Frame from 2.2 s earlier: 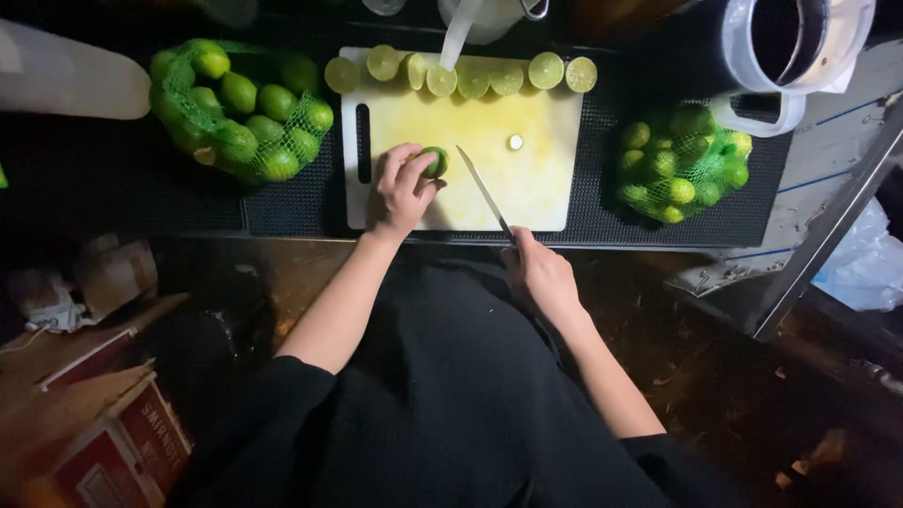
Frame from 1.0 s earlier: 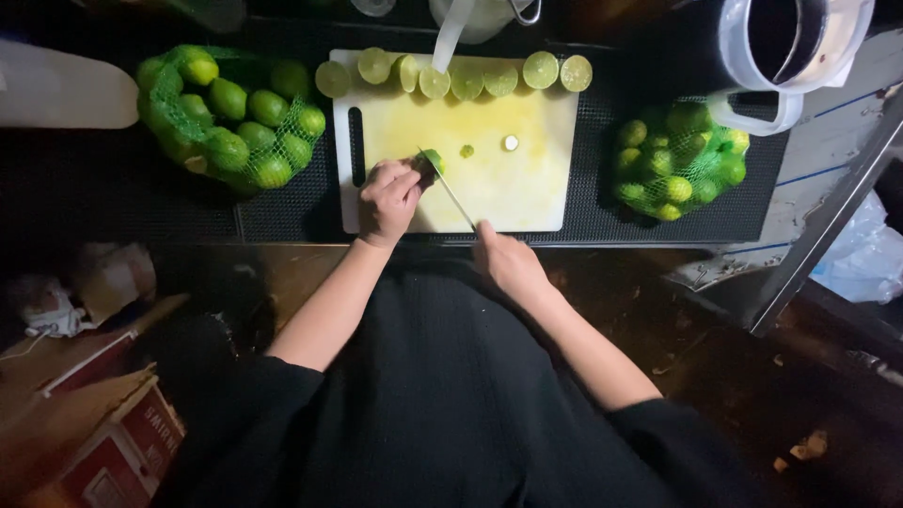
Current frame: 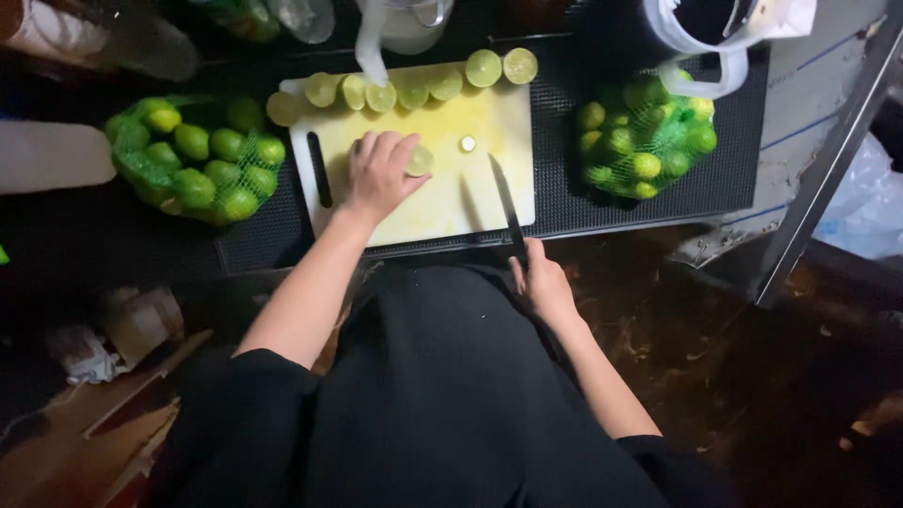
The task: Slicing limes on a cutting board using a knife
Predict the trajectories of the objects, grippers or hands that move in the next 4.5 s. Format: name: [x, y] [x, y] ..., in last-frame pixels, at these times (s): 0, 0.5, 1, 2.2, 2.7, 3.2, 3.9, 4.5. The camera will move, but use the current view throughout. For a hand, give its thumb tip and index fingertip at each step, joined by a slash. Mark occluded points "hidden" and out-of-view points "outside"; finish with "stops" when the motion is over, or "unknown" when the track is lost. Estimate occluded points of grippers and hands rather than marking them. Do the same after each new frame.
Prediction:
kitchen knife: [509, 212] [546, 203] [410, 202] [431, 219] [409, 215] [503, 215] [471, 218] [387, 224]
lime: [416, 161] [483, 104] stops
lime: hidden hidden hidden [386, 180] [378, 177] [408, 170] [451, 112] [451, 112]
left hand: [435, 171]/[420, 137] [493, 146]/[503, 107] [236, 136]/[222, 120] [382, 190]/[382, 183] [367, 186]/[359, 177] [431, 173]/[410, 143] [389, 195]/[380, 176] [164, 115]/[134, 100]
right hand: [514, 261]/[523, 248] [543, 255]/[553, 237] [440, 252]/[443, 232] [463, 266]/[464, 249] [442, 252]/[443, 243] [511, 265]/[521, 251] [489, 259]/[494, 242] [416, 267]/[421, 244]

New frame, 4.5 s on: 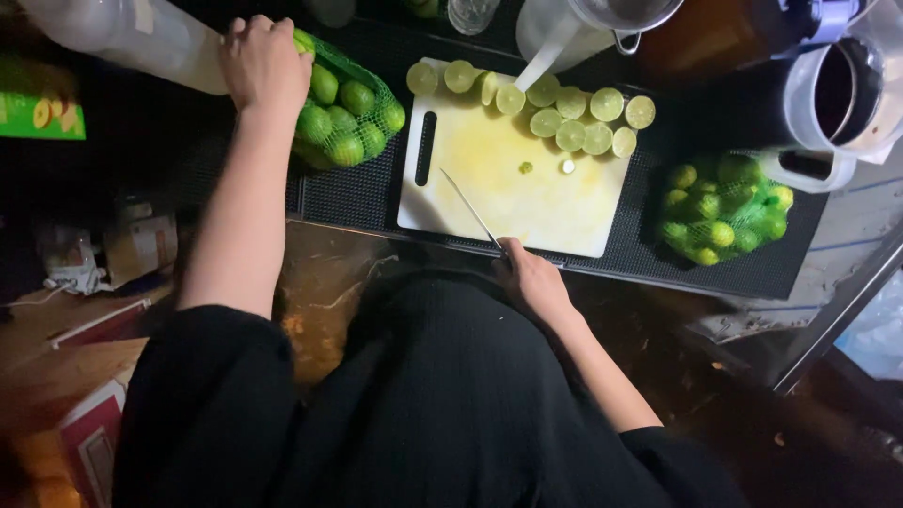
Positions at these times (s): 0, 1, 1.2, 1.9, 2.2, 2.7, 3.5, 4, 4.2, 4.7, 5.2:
kitchen knife: [478, 220] [518, 229] [499, 202] [542, 232] [566, 238] [538, 232] [491, 205] [487, 233] [470, 238] [453, 203] [498, 228]
lime: [298, 44] [487, 179] [482, 175] [506, 163] [507, 138] [519, 128] stops
lime: hidden hidden hidden hidden hidden hidden [410, 165] [445, 183] [448, 184] [451, 187] [467, 182]
left hand: [309, 55]/[289, 32] [486, 192]/[483, 178] [480, 199]/[479, 183] [516, 190]/[507, 145] [525, 161]/[536, 127] [441, 169]/[437, 154] [418, 175]/[409, 149] [448, 196]/[451, 183] [449, 196]/[451, 185] [449, 200]/[447, 183] [474, 210]/[474, 166]
right hand: [495, 268]/[504, 248] [536, 279]/[541, 263] [516, 255]/[518, 243] [547, 283]/[555, 270] [562, 287]/[572, 278] [543, 280]/[550, 265] [487, 260]/[498, 248] [483, 285]/[493, 270] [481, 297]/[485, 275] [462, 258]/[466, 241] [490, 281]/[499, 267]

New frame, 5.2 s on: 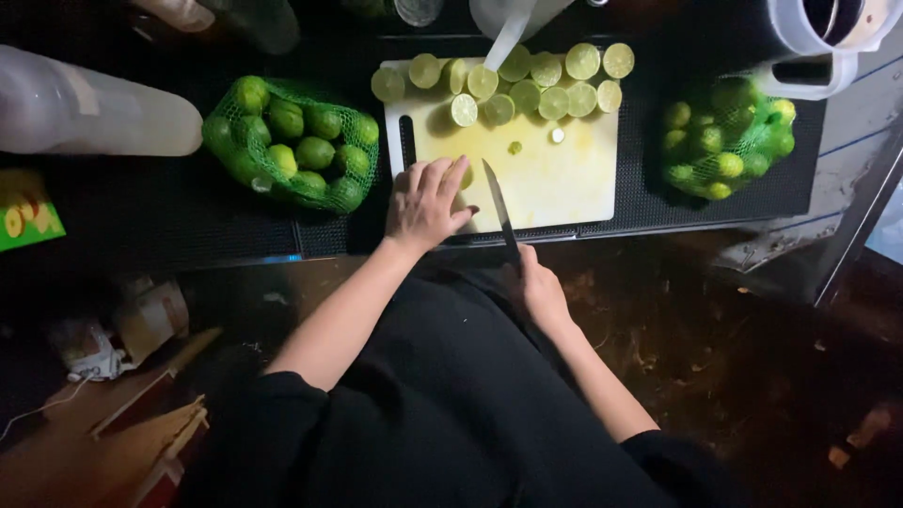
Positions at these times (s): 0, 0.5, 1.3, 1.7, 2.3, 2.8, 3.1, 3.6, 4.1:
kitchen knife: [502, 214] [510, 200] [438, 202] [439, 207] [476, 196] [518, 230] [507, 239] [486, 221] [548, 226]
lime: [460, 176] [439, 132] [436, 119] stops
lime: hidden hidden hidden hidden [370, 169] [475, 186] [477, 185] [476, 182] [488, 187]
left hand: [473, 203]/[463, 159] [451, 141]/[460, 98] [254, 122]/[256, 120] [289, 152]/[284, 125] [374, 188]/[366, 142] [474, 200]/[479, 182] [481, 195]/[473, 195] [472, 199]/[467, 184] [501, 195]/[502, 160]
right hand: [507, 270]/[513, 254] [512, 254]/[523, 235] [468, 260]/[466, 233] [474, 265]/[467, 239] [495, 254]/[496, 234] [540, 286]/[535, 264] [534, 290]/[523, 266] [517, 277]/[512, 249] [559, 288]/[560, 269]

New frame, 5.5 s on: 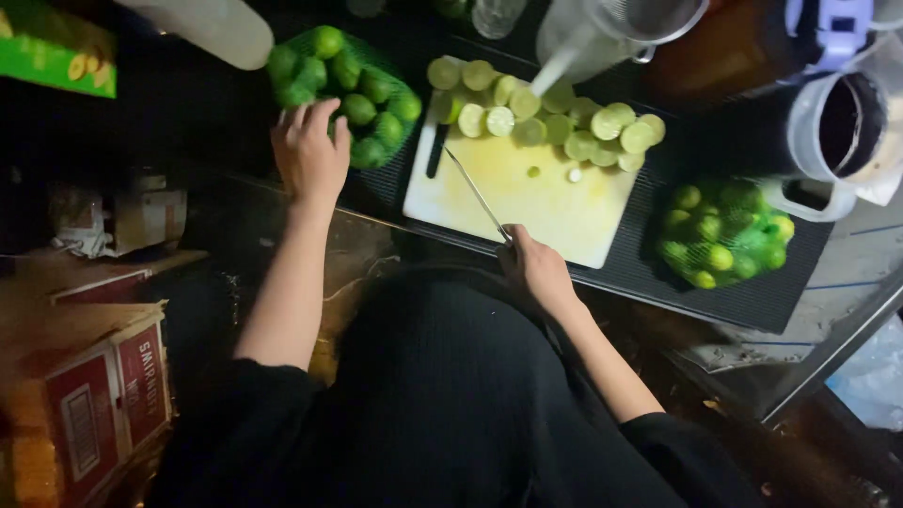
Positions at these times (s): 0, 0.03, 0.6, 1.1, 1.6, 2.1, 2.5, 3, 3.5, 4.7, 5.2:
kitchen knife: [483, 202] [476, 200] [478, 216] [478, 246] [475, 214] [473, 248] [461, 216] [519, 236] [577, 240] [472, 197] [471, 219]
lime: hidden hidden [399, 153] [460, 193] [463, 195] [463, 194] [461, 194] [482, 189] [568, 121] hidden hidden
left hand: [345, 120]/[341, 103] [345, 116]/[338, 101] [410, 167]/[391, 145] [460, 201]/[464, 190] [463, 207]/[464, 189] [463, 203]/[458, 193] [458, 202]/[457, 188] [487, 211]/[483, 170] [583, 153]/[590, 115] [345, 89]/[344, 55] [384, 106]/[391, 56]
right hand: [499, 261]/[506, 235] [494, 258]/[500, 234] [476, 266]/[487, 253] [481, 305]/[487, 283] [482, 271]/[485, 247] [479, 306]/[478, 285] [464, 266]/[470, 251] [505, 294]/[514, 280] [565, 297]/[575, 285] [488, 260]/[496, 238] [470, 276]/[478, 257]

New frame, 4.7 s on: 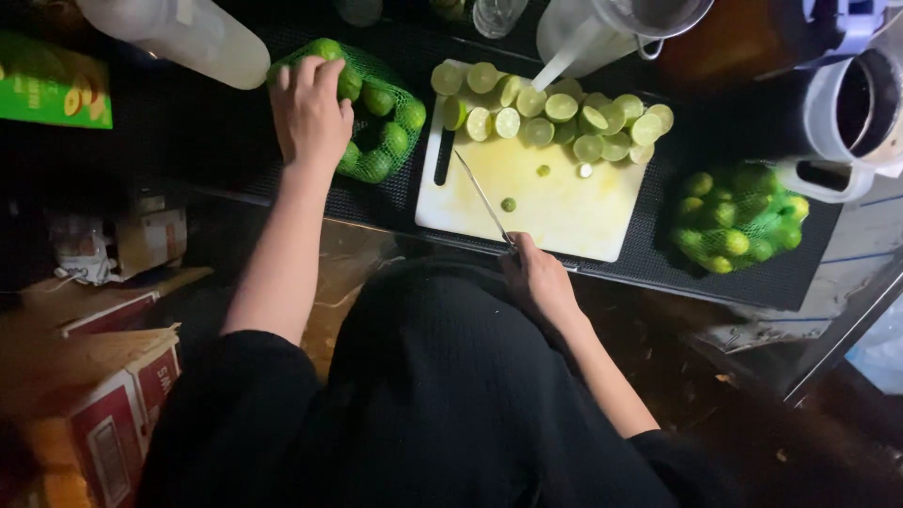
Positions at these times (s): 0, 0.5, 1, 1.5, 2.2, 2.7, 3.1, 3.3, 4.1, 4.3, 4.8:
kitchen knife: [485, 202] [485, 223] [512, 220] [508, 233] [490, 208] [512, 222] [476, 222] [473, 218] [478, 207] [515, 222] [495, 240]
lime: hidden [357, 91] [373, 97] [479, 197] [437, 214] [444, 236] [421, 197] [431, 192] [460, 205] [476, 196] [477, 192]
white-faced lime end: [584, 171] [584, 171] [584, 171] [584, 171] [480, 158] [430, 162] [430, 162] hidden hidden hidden hidden
left hand: [350, 103]/[347, 69] [389, 116]/[394, 65] [376, 107]/[371, 72] [492, 220]/[489, 186] [445, 230]/[443, 207] [452, 253]/[463, 233] [436, 209]/[435, 179] [439, 202]/[436, 166] [465, 220]/[462, 205] [479, 214]/[480, 199] [476, 197]/[474, 195]
right hand: [506, 263]/[512, 241] [488, 281]/[494, 260] [509, 275]/[518, 258] [508, 288]/[518, 269] [496, 279]/[500, 237] [493, 294]/[513, 250] [479, 295]/[485, 248] [479, 290]/[483, 241] [483, 270]/[490, 229] [511, 288]/[520, 257] [501, 308]/[509, 279]

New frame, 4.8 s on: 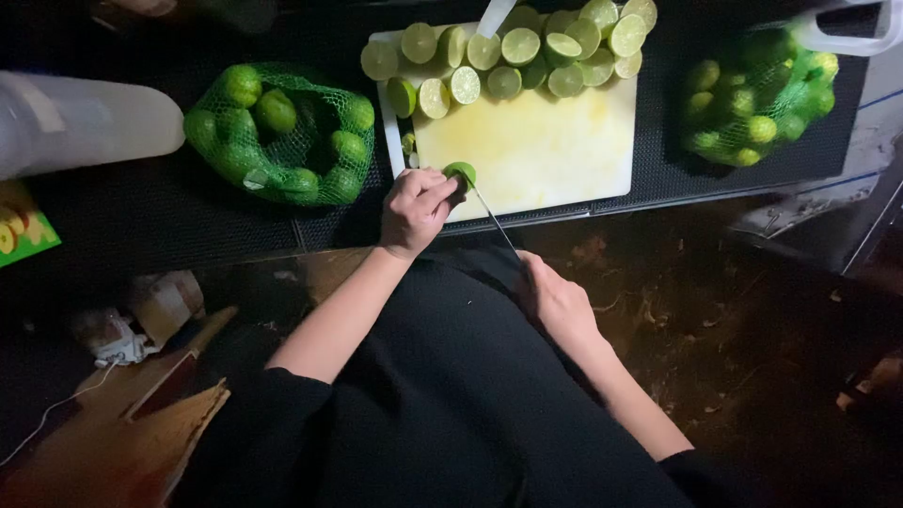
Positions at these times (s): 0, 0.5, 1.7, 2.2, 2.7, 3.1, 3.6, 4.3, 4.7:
kitchen knife: [494, 220] [471, 191] [602, 166] [546, 172] [451, 195] [453, 197] [454, 178] [494, 187] [486, 208]
lime: [459, 178] [459, 172] [487, 70] [480, 63] stops
lime: [241, 85] [241, 85] [241, 85] [241, 85] [241, 93] [237, 80] [257, 85] [445, 169] [444, 173]
left hand: [459, 184]/[456, 183] [458, 187]/[453, 175] [512, 86]/[505, 50] [360, 136]/[346, 117] [252, 121]/[235, 97] [237, 107]/[225, 60] [256, 101]/[258, 72] [459, 190]/[446, 159] [448, 185]/[450, 173]
right hand: [523, 291]/[521, 256] [498, 253]/[496, 229] [609, 225]/[614, 204] [570, 235]/[570, 211] [484, 251]/[483, 225] [471, 258]/[478, 230] [482, 245]/[484, 218] [514, 251]/[516, 226] [519, 272]/[514, 246]

